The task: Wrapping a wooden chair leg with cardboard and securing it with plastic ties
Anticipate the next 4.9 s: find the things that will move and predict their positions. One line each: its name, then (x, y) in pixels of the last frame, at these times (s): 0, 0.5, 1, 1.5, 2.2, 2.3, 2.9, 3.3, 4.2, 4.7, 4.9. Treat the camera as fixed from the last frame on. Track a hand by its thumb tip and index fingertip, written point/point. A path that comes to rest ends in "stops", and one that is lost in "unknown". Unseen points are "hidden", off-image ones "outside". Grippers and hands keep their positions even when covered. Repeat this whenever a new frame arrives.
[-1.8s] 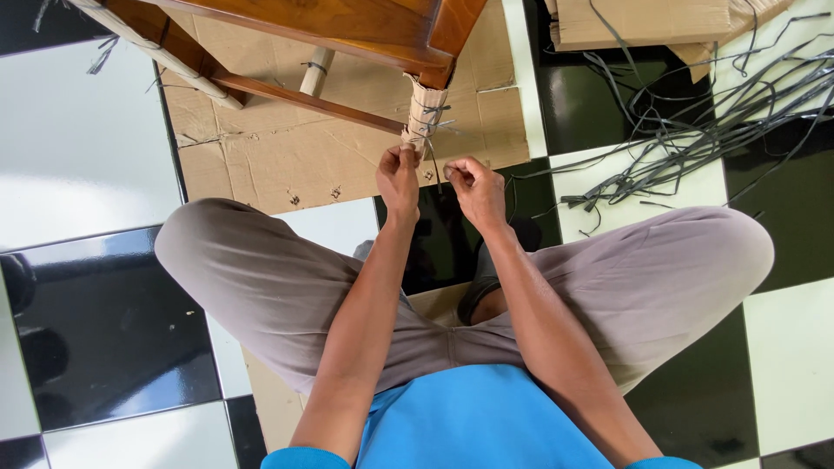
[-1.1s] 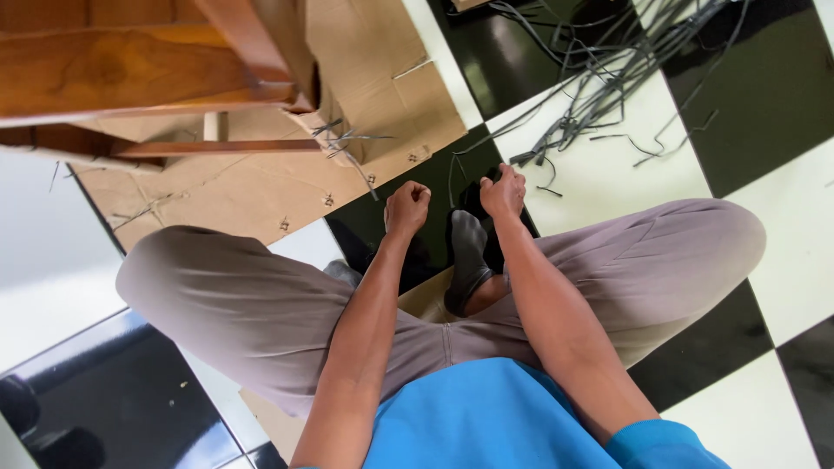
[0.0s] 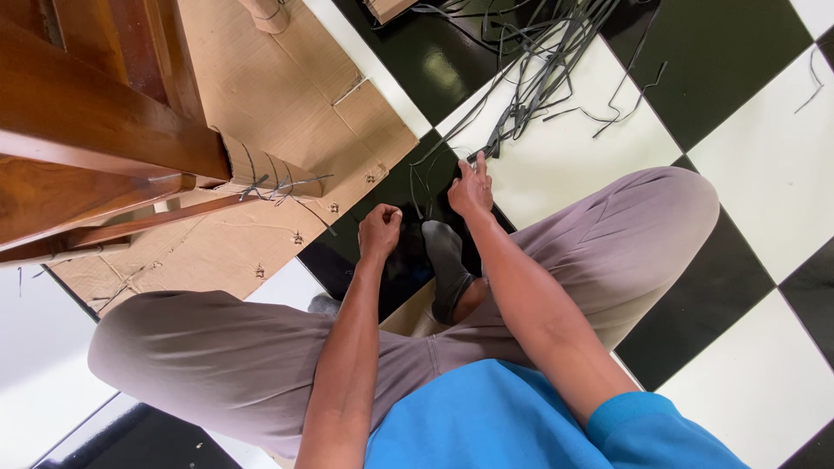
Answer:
short grey plastic tie: (581, 111) (581, 111) (581, 111) (593, 122) (358, 227) (358, 237) (293, 230) (311, 153) (271, 203) (269, 205) (278, 214)
left hand: (397, 214)/(397, 215) (399, 216)/(400, 216) (421, 224)/(409, 203) (424, 236)/(411, 211) (341, 208)/(360, 206) (328, 212)/(346, 207) (284, 225)/(292, 218) (234, 216)/(241, 207) (253, 213)/(258, 212) (274, 207)/(277, 211) (279, 208)/(286, 210)
right hand: (459, 181)/(461, 162) (450, 184)/(452, 170) (524, 144)/(542, 131) (534, 146)/(554, 135) (367, 232)/(367, 231) (383, 239)/(381, 243) (306, 224)/(312, 218) (349, 148)/(351, 148) (330, 170)/(337, 172) (293, 191)/(296, 192) (298, 207)/(302, 211)

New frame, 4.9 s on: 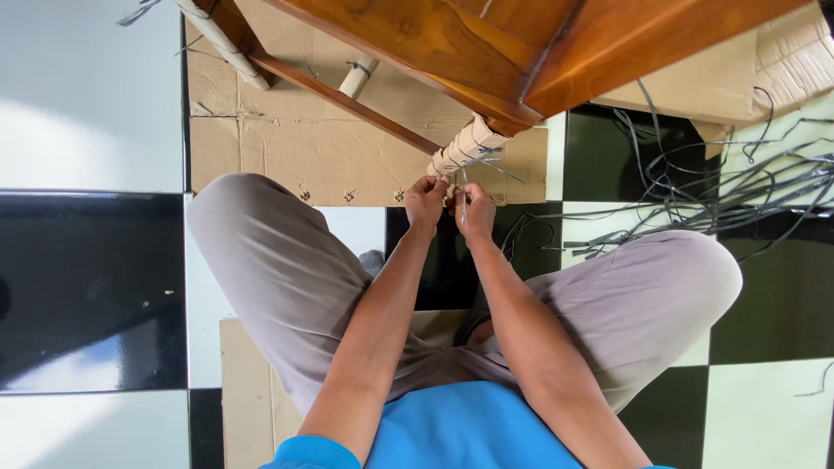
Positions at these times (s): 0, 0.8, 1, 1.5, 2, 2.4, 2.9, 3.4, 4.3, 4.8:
left hand: (444, 181)/(445, 186) (453, 191)/(451, 193) (454, 197)/(451, 195) (447, 208)/(450, 201) (445, 195)/(441, 186) (429, 182)/(445, 185) (440, 185)/(447, 187) (442, 195)/(440, 195) (452, 196)/(453, 195) (452, 202)/(452, 199)
right hand: (457, 192)/(455, 196) (455, 209)/(451, 211) (469, 191)/(463, 190) (458, 193)/(456, 188) (453, 197)/(451, 193) (454, 193)/(454, 195) (454, 196)/(449, 197) (471, 193)/(469, 189) (477, 196)/(477, 196) (466, 193)/(461, 191)

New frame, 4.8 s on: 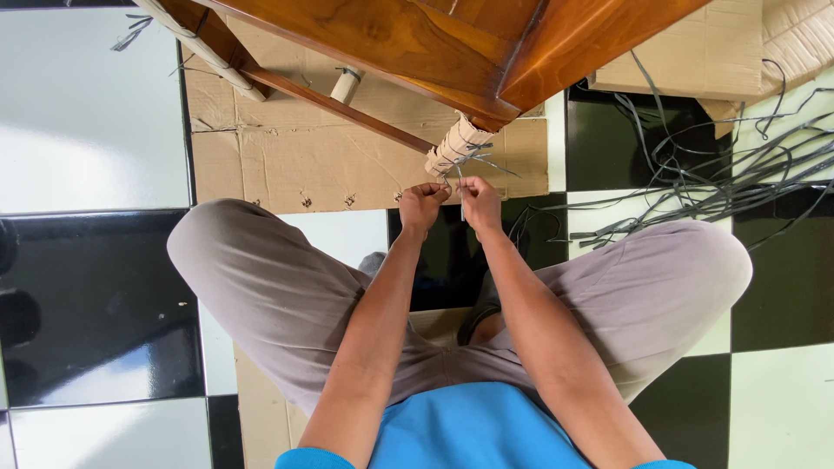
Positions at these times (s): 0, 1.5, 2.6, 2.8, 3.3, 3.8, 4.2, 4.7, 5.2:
left hand: (446, 194)/(446, 191) (432, 180)/(439, 184) (438, 183)/(441, 186) (441, 184)/(438, 181) (439, 185)/(439, 182) (429, 178)/(431, 177) (432, 182)/(430, 177) (444, 204)/(443, 200) (457, 215)/(460, 212)
right hand: (461, 185)/(456, 183) (447, 186)/(441, 181) (449, 188)/(443, 182) (450, 186)/(444, 180) (451, 184)/(449, 180) (461, 186)/(468, 193) (459, 203)/(465, 207) (456, 218)/(462, 226) (471, 222)/(469, 222)

